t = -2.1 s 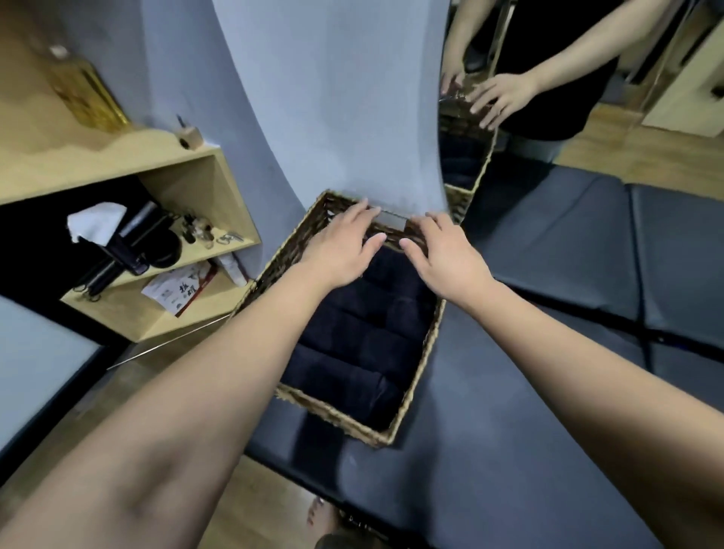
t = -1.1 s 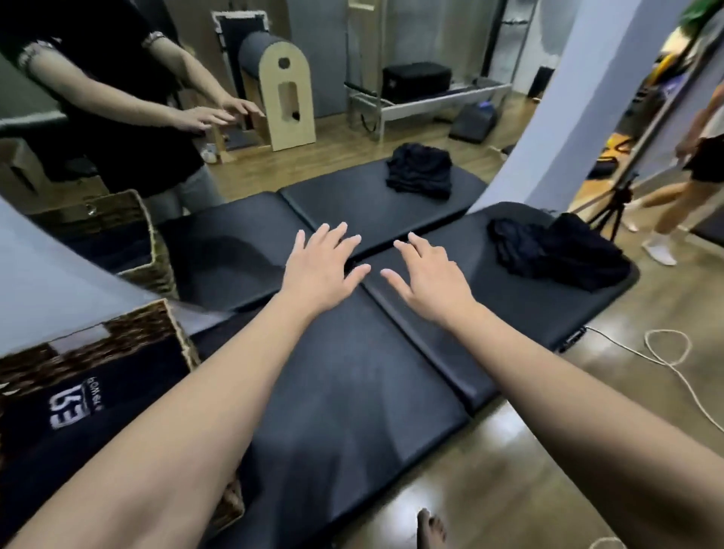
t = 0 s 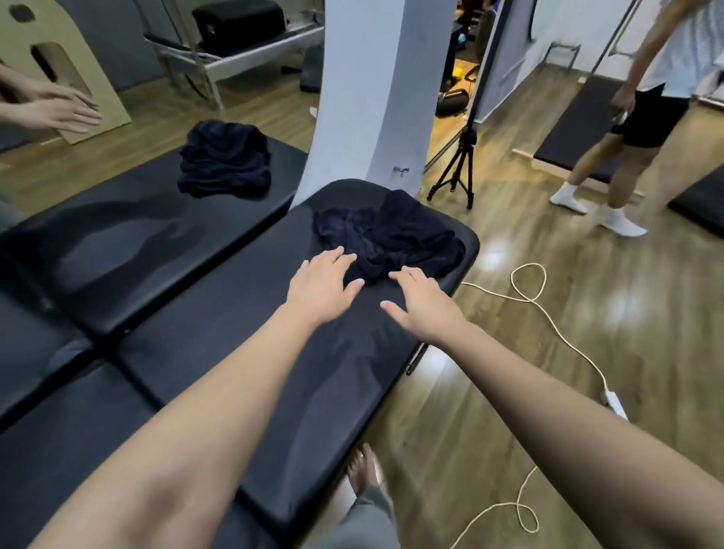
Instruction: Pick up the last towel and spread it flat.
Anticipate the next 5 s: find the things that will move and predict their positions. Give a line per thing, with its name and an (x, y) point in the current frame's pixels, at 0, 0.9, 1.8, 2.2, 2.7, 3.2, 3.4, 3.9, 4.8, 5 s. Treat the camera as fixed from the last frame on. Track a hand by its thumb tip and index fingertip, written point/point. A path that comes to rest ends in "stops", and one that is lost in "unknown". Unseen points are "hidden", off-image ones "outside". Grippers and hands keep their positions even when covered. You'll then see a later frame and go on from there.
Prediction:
dark navy towel with white logo: (390, 235) (385, 228) (385, 236) (381, 236) (347, 239) (235, 309) (205, 333) (228, 310) (233, 285) (234, 284)
left hand: (358, 276)/(350, 250) (380, 240)/(368, 233) (374, 209)/(374, 218) (332, 185)/(340, 195) (251, 185)/(261, 203) (46, 320)/(64, 347) (67, 310)/(73, 324) (180, 210)/(179, 210) (139, 208)/(119, 207) (137, 206)/(122, 203)
right hand: (384, 300)/(394, 271) (399, 246)/(401, 232) (399, 226)/(399, 222) (371, 206)/(376, 206) (319, 222)/(323, 222) (219, 365)/(214, 362) (183, 374)/(176, 355) (196, 278)/(204, 264) (273, 221)/(269, 219) (272, 221)/(273, 224)

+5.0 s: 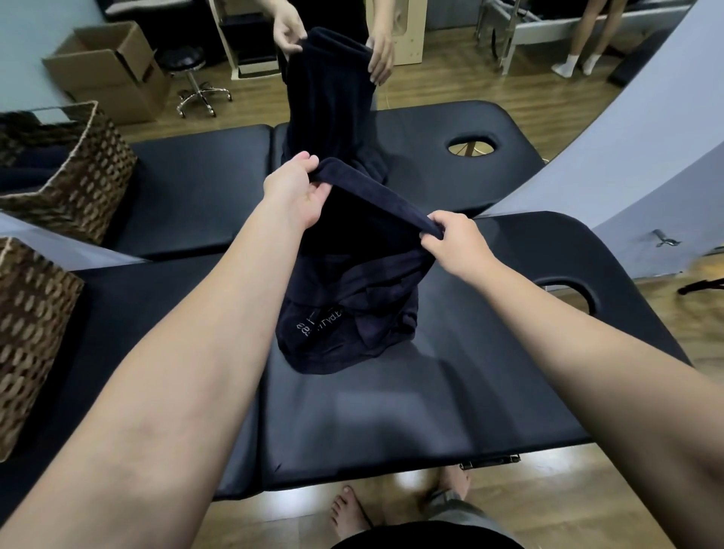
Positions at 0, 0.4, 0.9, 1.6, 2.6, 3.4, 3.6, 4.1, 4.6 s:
dark navy towel with white logo: (356, 269) (358, 260) (355, 239) (388, 177) (394, 296) (382, 282) (375, 287) (380, 287) (373, 294)
left hand: (319, 164)/(314, 155) (305, 160)/(303, 155) (283, 118)/(282, 112) (306, 2)/outside (309, 290)/(311, 295) (309, 325)/(313, 330) (301, 324)/(308, 329) (324, 356)/(318, 369) (292, 333)/(307, 338)
right hand: (425, 235)/(424, 239) (419, 209)/(417, 222) (445, 195)/(444, 199) (539, 18)/(541, 38) (540, 287)/(545, 287) (358, 337)/(360, 334) (392, 352)/(405, 341) (344, 336)/(340, 333) (393, 315)/(398, 311)

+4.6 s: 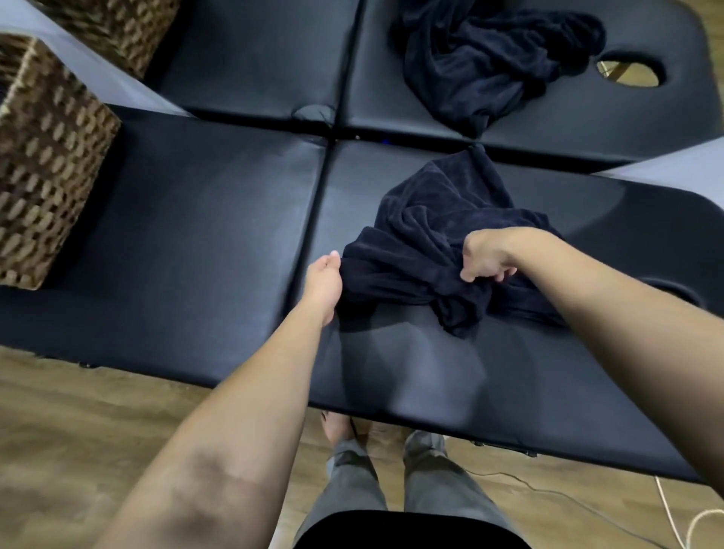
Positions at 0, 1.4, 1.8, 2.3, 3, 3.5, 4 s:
dark navy towel with white logo: (447, 240) (448, 253) (451, 254) (452, 267) (467, 266) (459, 259) (463, 261)
left hand: (339, 254)/(354, 265) (363, 228)/(390, 244) (359, 191)/(389, 196) (397, 202)/(393, 186) (385, 188)/(388, 193) (415, 206)/(431, 205) (432, 174)/(442, 176)
right hand: (464, 272)/(470, 268) (420, 200)/(427, 216) (436, 188)/(447, 211) (411, 208)/(414, 189) (429, 242)/(413, 231) (456, 183)/(434, 193) (442, 187)/(421, 199)

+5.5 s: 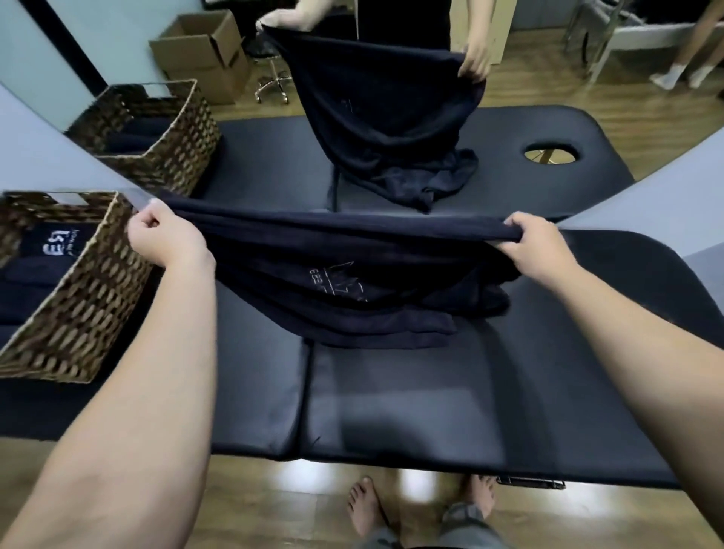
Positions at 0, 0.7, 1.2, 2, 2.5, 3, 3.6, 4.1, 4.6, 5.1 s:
dark navy towel with white logo: (356, 272) (355, 300) (342, 279) (355, 200) (353, 120) (350, 96) (335, 134) (339, 121) (333, 119) (337, 66)
left hand: (152, 204)/(160, 208) (122, 250)/(131, 249) (118, 143)/(127, 144) outside outside outside outside outside outside outside
right hand: (497, 241)/(505, 238) (503, 268)/(542, 294) (499, 293)/(533, 282) (527, 293)/(537, 300) (580, 221)/(579, 240) (679, 128)/(659, 132) outside/(697, 48) outside/(696, 68) outside outside

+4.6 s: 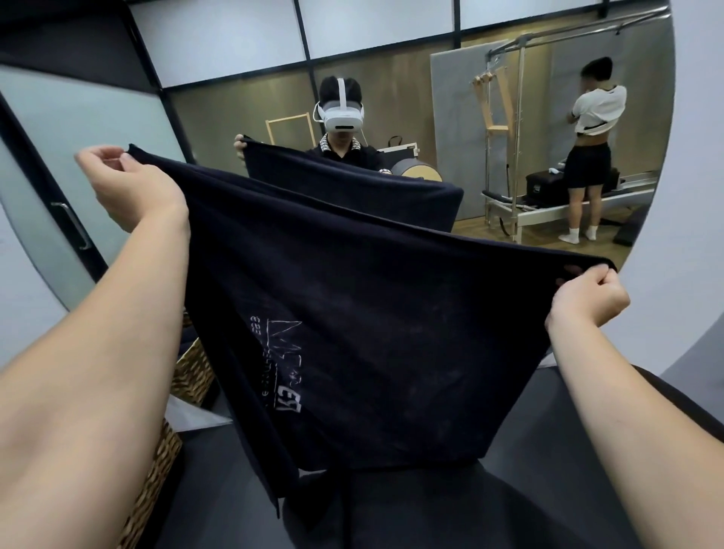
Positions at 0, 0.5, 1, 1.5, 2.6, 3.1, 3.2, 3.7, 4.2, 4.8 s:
dark navy towel with white logo: (368, 334) (370, 310) (380, 386) (391, 466) (398, 525) outside outside outside outside outside
left hand: (112, 164)/(112, 154) (67, 159)/(71, 155) (223, 303)/(222, 297) (291, 505)/(278, 506) outside outside outside outside outside outside
right hand: (605, 271)/(581, 280) (648, 215)/(635, 227) (481, 284)/(481, 280) (509, 477)/(527, 471) outside outside outside outside outside (616, 504)/(608, 497)

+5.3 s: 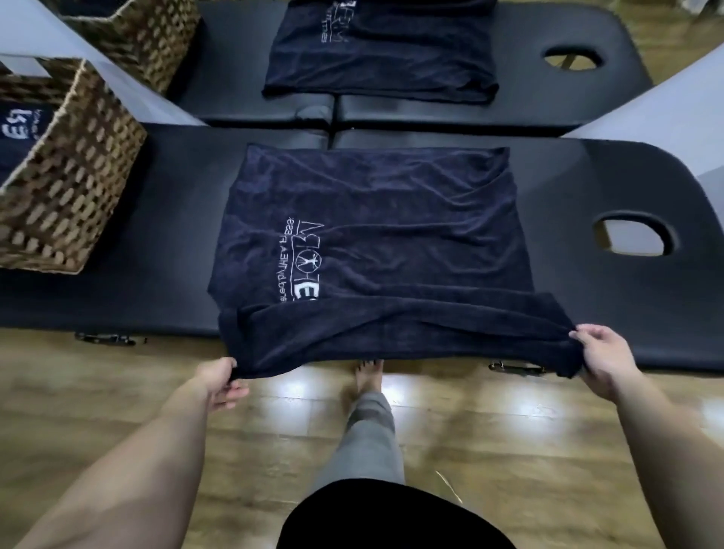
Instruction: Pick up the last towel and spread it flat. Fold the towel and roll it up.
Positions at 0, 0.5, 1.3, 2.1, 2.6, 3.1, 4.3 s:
dark navy towel with white logo: (379, 255) (383, 266) (382, 276) (375, 323) (381, 297) (380, 230) (384, 199)
left hand: (228, 370)/(237, 374) (246, 388)/(231, 377) (288, 395)/(288, 393) (205, 394)/(215, 382) (176, 328)/(182, 311) (206, 220)/(211, 215) (267, 167)/(262, 166)
right hand: (572, 338)/(569, 334) (545, 400)/(543, 414) (533, 382)/(528, 383) (568, 381)/(565, 388) (611, 327)/(608, 328) (589, 229)/(582, 234) (508, 155)/(507, 157)

